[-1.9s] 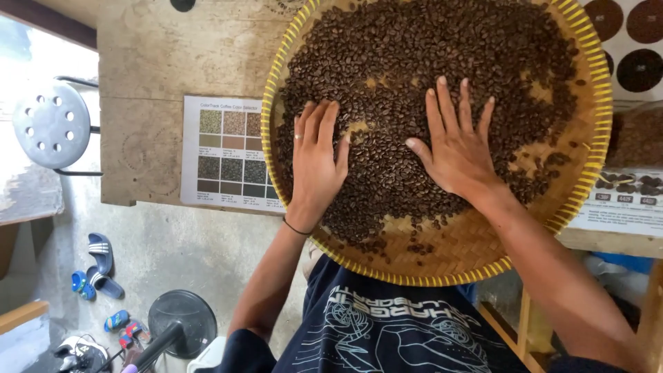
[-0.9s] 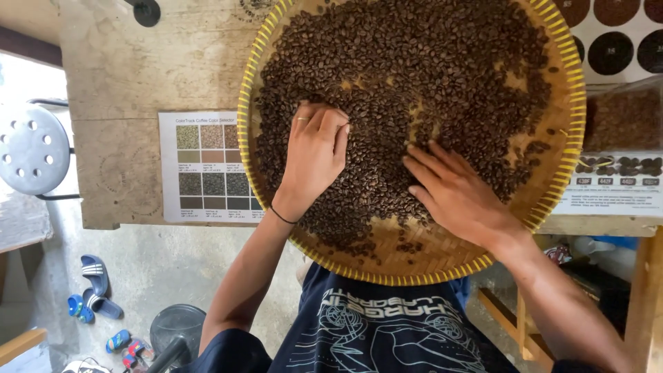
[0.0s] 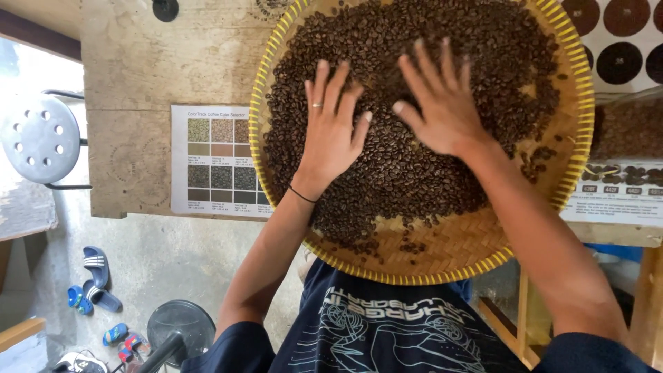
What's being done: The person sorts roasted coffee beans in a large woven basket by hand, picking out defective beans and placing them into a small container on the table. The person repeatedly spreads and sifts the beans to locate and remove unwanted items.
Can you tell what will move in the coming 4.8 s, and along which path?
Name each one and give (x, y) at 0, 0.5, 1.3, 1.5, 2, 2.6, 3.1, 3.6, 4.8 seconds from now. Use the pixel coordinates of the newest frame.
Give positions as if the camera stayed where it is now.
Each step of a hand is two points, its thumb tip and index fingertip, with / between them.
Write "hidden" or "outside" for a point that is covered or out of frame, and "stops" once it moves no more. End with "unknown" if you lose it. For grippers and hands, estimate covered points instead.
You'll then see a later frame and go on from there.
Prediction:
pile of roasted coffee beans: (404, 109) (396, 113) (397, 116) (390, 117) (383, 118) (387, 114) stops
left hand: (370, 110)/(361, 88) (347, 102)/(324, 65) (404, 141)/(407, 94) (394, 120)/(401, 98) (335, 92)/(361, 72) (313, 43)/(310, 39) (310, 53)/(311, 46) (303, 64)/(305, 57) (290, 42)/(293, 51)
right hand: (393, 102)/(404, 53) (399, 183)/(375, 159) (450, 73)/(440, 63) (422, 51)/(413, 26) (381, 112)/(375, 103) (371, 130)/(373, 126) (374, 126)/(377, 126) stops

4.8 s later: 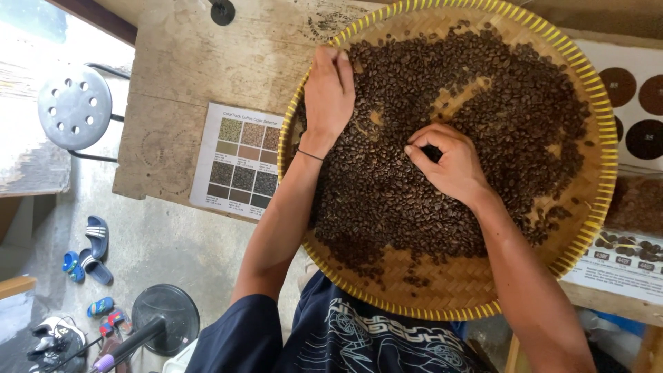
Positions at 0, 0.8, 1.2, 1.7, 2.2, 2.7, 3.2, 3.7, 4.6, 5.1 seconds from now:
left hand: (341, 57)/(342, 65) (363, 70)/(366, 64) (355, 58)/(356, 60) (351, 100)/(358, 95) (381, 111)/(394, 114) (431, 102)/(436, 114) (436, 90)/(452, 101) (424, 75)/(412, 104) (381, 61)/(387, 92) (393, 73)/(398, 97)
right hand: (409, 149)/(410, 152) (408, 150)/(409, 151) (405, 156)/(405, 149) (428, 139)/(416, 130) (446, 168)/(435, 162) (443, 161)/(437, 154) (459, 138)/(457, 128) (432, 157)/(427, 151) (369, 223)/(345, 181) (433, 146)/(424, 128)

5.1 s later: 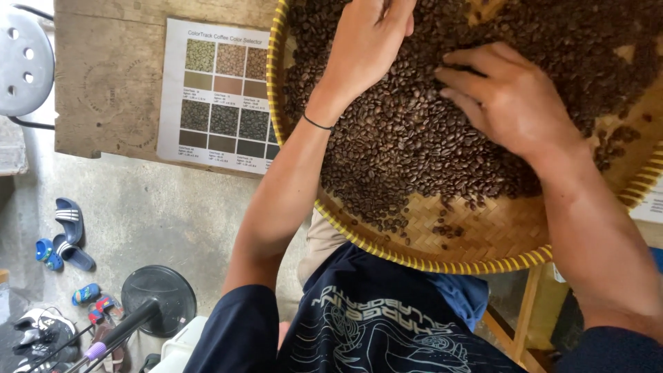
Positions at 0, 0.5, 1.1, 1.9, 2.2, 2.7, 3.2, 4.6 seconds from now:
pile of roasted coffee beans: (456, 88) (474, 75) stops
left hand: outside/(409, 33) (437, 37)/(407, 65) (418, 97)/(421, 98) (432, 37)/(449, 48) (457, 78)/(462, 77) (451, 78)/(450, 79) (447, 24)/(432, 55) (470, 59)/(451, 85)
right hand: (447, 96)/(437, 73) (499, 58)/(493, 27) (506, 54)/(498, 26) (480, 108)/(477, 96) (499, 83)/(496, 80) (518, 68)/(506, 66) (503, 106)/(488, 93) (478, 116)/(474, 99)

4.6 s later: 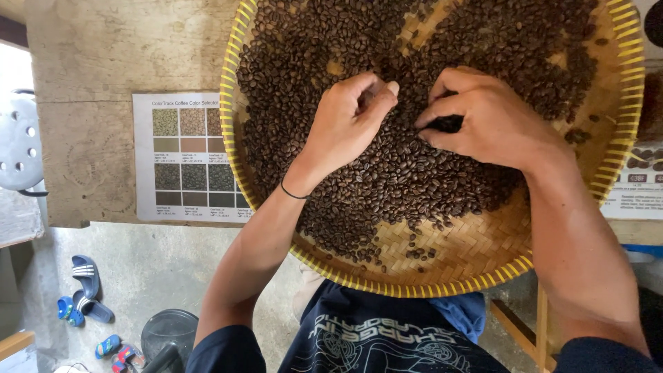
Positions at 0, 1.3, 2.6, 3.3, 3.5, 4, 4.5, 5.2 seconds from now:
left hand: (396, 93)/(386, 117) (358, 75)/(355, 90) (373, 103)/(371, 103) (363, 72)/(364, 88) (363, 79)/(372, 97) (337, 49)/(327, 96) (347, 55)/(364, 89) (320, 40)/(315, 89)
right hand: (423, 138)/(417, 122) (426, 117)/(416, 110) (392, 103)/(398, 98) (413, 83)/(414, 93) (399, 88)/(402, 91) (354, 147)/(347, 137) (381, 104)/(378, 96) (350, 141)/(347, 131)

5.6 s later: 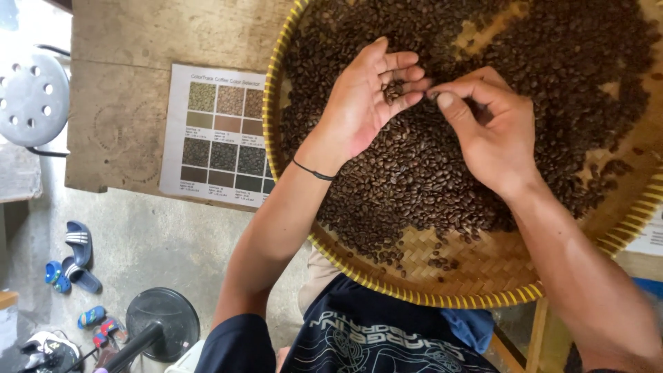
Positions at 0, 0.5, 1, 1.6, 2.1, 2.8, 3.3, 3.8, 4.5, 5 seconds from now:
small handful of defective coffee beans: (393, 91) (393, 88) (397, 92) (401, 97) (403, 102) (406, 108) hidden hidden (422, 89) (487, 122)
left hand: (384, 44)/(415, 60) (383, 52)/(410, 59) (372, 44)/(362, 73) (397, 61)/(427, 70) (376, 42)/(368, 76) (413, 70)/(415, 86) (376, 47)/(381, 70) (402, 63)/(418, 54) (420, 59)/(442, 69) (458, 81)/(463, 94)
right hand: (443, 96)/(437, 93) (446, 92)/(449, 97) (402, 141)/(402, 129) (452, 96)/(446, 66) (416, 159)/(410, 152) (420, 125)/(424, 116) (424, 140)/(408, 135) (491, 15)/(494, 19) (447, 80)/(448, 82) (527, 75)/(473, 91)

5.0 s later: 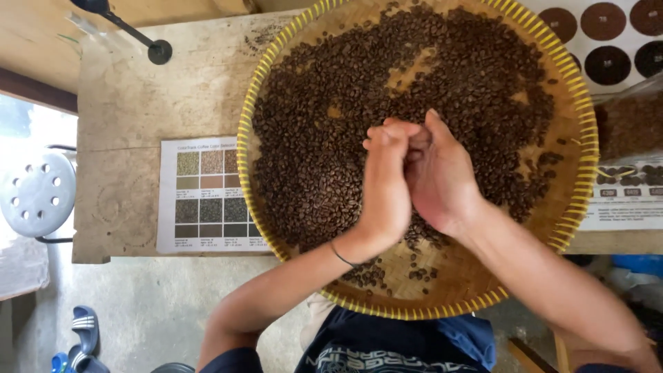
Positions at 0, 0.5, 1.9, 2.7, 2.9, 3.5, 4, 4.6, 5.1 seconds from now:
pile of roasted coffee beans: (399, 135) (399, 135) (405, 145) (409, 145) (407, 148) (403, 148) (411, 145) stops
small handful of defective coffee beans: (412, 157) (432, 160) hidden hidden hidden hidden hidden hidden hidden
left hand: (381, 131)/(389, 140) (487, 169)/(484, 115) (438, 174)/(434, 128) (385, 114)/(398, 91) (389, 106)/(396, 86) (374, 117)/(374, 91) (376, 116)/(384, 100) (393, 159)/(395, 148) (390, 121)/(387, 124)
right hand: (431, 117)/(395, 136) (441, 135)/(429, 144) (516, 106)/(510, 75) (376, 158)/(397, 111) (367, 170)/(377, 131) (401, 154)/(384, 150) (478, 88)/(477, 56) (437, 124)/(428, 112) (416, 143)/(410, 137)

